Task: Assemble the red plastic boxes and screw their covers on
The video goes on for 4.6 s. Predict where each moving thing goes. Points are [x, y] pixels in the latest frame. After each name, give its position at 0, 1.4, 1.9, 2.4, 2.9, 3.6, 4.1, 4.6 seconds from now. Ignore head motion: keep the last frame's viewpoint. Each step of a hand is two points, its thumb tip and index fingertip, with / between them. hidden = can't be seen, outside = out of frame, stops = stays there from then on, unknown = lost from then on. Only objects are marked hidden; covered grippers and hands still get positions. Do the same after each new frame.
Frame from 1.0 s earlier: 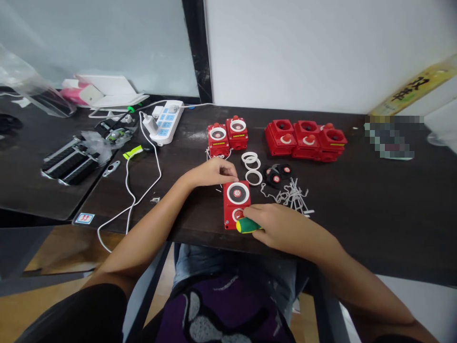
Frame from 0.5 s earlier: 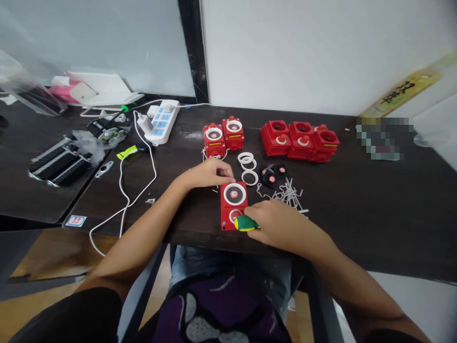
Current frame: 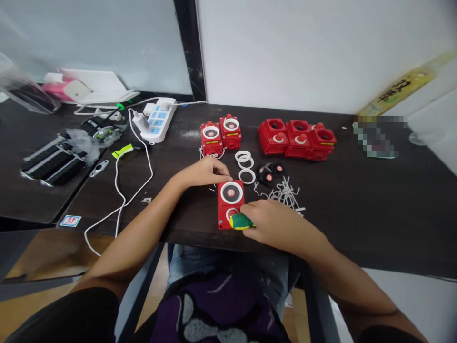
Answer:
green and yellow screwdriver: [239, 222] [245, 178] [251, 179] [255, 179] [278, 178] [239, 226] [242, 233] [230, 229]
red box cover with round opening: [231, 205] [230, 205] [230, 205] [230, 205] [231, 210] [228, 213] [227, 212] [224, 215]
left hand: [231, 181]/[229, 183] [235, 177]/[235, 176] [214, 163]/[215, 167] [218, 164]/[221, 166] [232, 195]/[241, 186] [238, 190]/[243, 190] stops
right hand: [245, 225]/[249, 223] [242, 181]/[238, 178] [246, 182]/[241, 174] [246, 182]/[242, 173] [285, 180]/[275, 168] [258, 232]/[236, 225] [259, 241]/[237, 232] [239, 242]/[229, 223]

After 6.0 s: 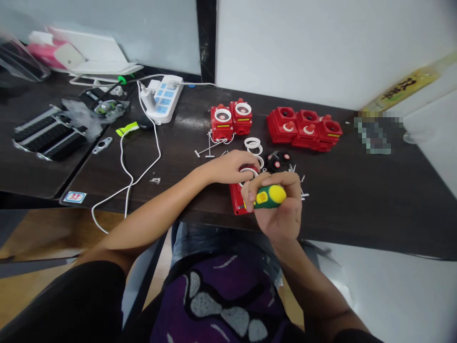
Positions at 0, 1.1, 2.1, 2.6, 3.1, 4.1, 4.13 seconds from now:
green and yellow screwdriver: [268, 197] [245, 202] [261, 192] [265, 180] [262, 189] [271, 189] [274, 188]
red box cover with round opening: [238, 196] [233, 192] [242, 197] [243, 189] [243, 199] stops
right hand: [294, 197]/[268, 187] [257, 218]/[248, 181] [282, 183]/[248, 188] [284, 184]/[255, 181] [281, 184]/[250, 177] [298, 179]/[273, 164] [301, 181]/[275, 165]

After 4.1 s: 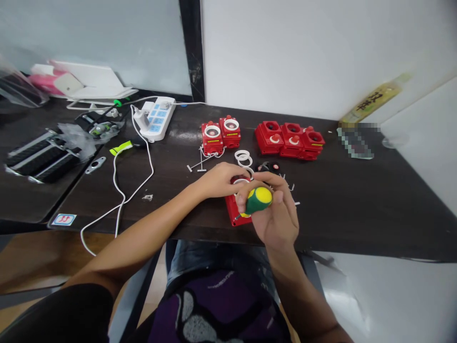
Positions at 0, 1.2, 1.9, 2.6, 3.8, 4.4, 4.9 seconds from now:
green and yellow screwdriver: [256, 201] [247, 218] [235, 228] [249, 202] [293, 156] [269, 189] [269, 202]
red box cover with round opening: [234, 209] [237, 203] [237, 202] [237, 202] [248, 198] [249, 197] [246, 192]
red rectangular box base: hidden [229, 211] [224, 205] [224, 205] [236, 212] [252, 214] [246, 202]
white plastic ring: [241, 182] [241, 190] [238, 189] [238, 189] [245, 186] [248, 186] [249, 177]
left hand: [246, 184]/[250, 184] [243, 182]/[251, 181] [231, 149]/[231, 159] [223, 145]/[224, 153] [248, 203]/[259, 183] [246, 203]/[259, 183] [243, 190]/[253, 169]
right hand: [279, 194]/[256, 179] [237, 217]/[238, 216] [239, 222]/[235, 222] [238, 201]/[233, 202] [274, 130]/[267, 138] [252, 176]/[253, 174] [253, 187]/[251, 179]

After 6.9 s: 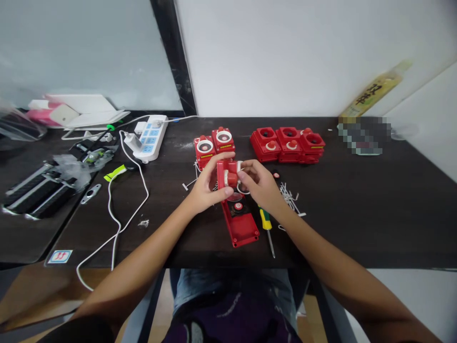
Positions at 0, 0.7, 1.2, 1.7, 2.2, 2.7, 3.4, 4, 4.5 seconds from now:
red box cover with round opening: [226, 175] [231, 179] [226, 174] [231, 179] [231, 182] [224, 175] [226, 178] [212, 163] [214, 166]
white plastic ring: [239, 170] [241, 171] [240, 174] [241, 172] [241, 172] [239, 175] [240, 177] [248, 177] [246, 184]
left hand: [235, 191]/[234, 156] [240, 200]/[237, 161] [230, 187]/[233, 159] [239, 199]/[237, 161] [239, 202]/[237, 164] [224, 187]/[231, 160] [228, 191]/[233, 162] [206, 166]/[214, 150] [205, 167]/[219, 151]
right hand: [235, 173]/[238, 170] [238, 181]/[236, 164] [247, 176]/[242, 165] [243, 186]/[237, 166] [240, 179]/[241, 165] [246, 187]/[234, 178] [244, 189]/[236, 176] [247, 184]/[242, 170] [244, 185]/[242, 180]

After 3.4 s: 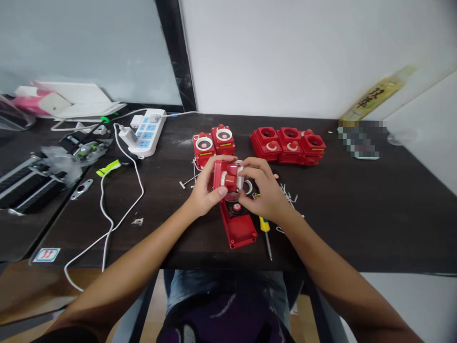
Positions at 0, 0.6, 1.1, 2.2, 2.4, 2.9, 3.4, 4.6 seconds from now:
red box cover with round opening: [226, 178] [211, 162] [213, 166] [283, 154] [296, 173] [251, 145] [244, 145] [247, 147]
clear plastic disc: [233, 197] [233, 197] [233, 197] [233, 197] [232, 196] [232, 197] [232, 197] [224, 186]
left hand: [228, 192]/[233, 161] [205, 165]/[213, 148] [204, 165]/[219, 150] [234, 184]/[236, 179] [240, 210]/[246, 195] [243, 220]/[247, 198] [241, 212]/[244, 199] [233, 195]/[239, 183]
right hand: [243, 189]/[236, 176] [246, 184]/[242, 169] [243, 185]/[241, 180] [288, 172]/[296, 158] [302, 188]/[311, 181] [249, 150]/[257, 147] [239, 148]/[248, 148] [241, 211]/[235, 205]

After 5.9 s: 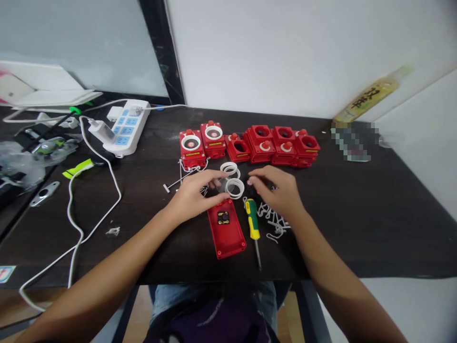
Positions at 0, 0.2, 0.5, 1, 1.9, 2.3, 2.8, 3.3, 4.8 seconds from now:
red box cover with round opening: [238, 148] [238, 148] [238, 148] [238, 148] [238, 148] [238, 148] [233, 146] [237, 183] [223, 229]
red rectangular box base: [227, 229] [227, 229] [227, 229] [227, 231] [231, 236] [222, 205] [225, 225] [226, 232] [223, 261]
clear plastic disc: [223, 186] [226, 189] [247, 176] [262, 182] stops
left hand: [228, 195]/[228, 178] [230, 199]/[233, 180] [228, 195]/[232, 184] [229, 205]/[232, 205] [232, 227]/[228, 215] [222, 190]/[215, 185] [235, 222]/[229, 210] [226, 205]/[225, 201] [225, 192]/[229, 200]
right hand: [253, 179]/[249, 178] [235, 195]/[229, 189] [254, 178]/[254, 181] [265, 179]/[269, 185] [238, 199]/[239, 204] [246, 181]/[242, 184] [241, 152]/[235, 151] [260, 199]/[247, 193] [214, 244]/[251, 216]

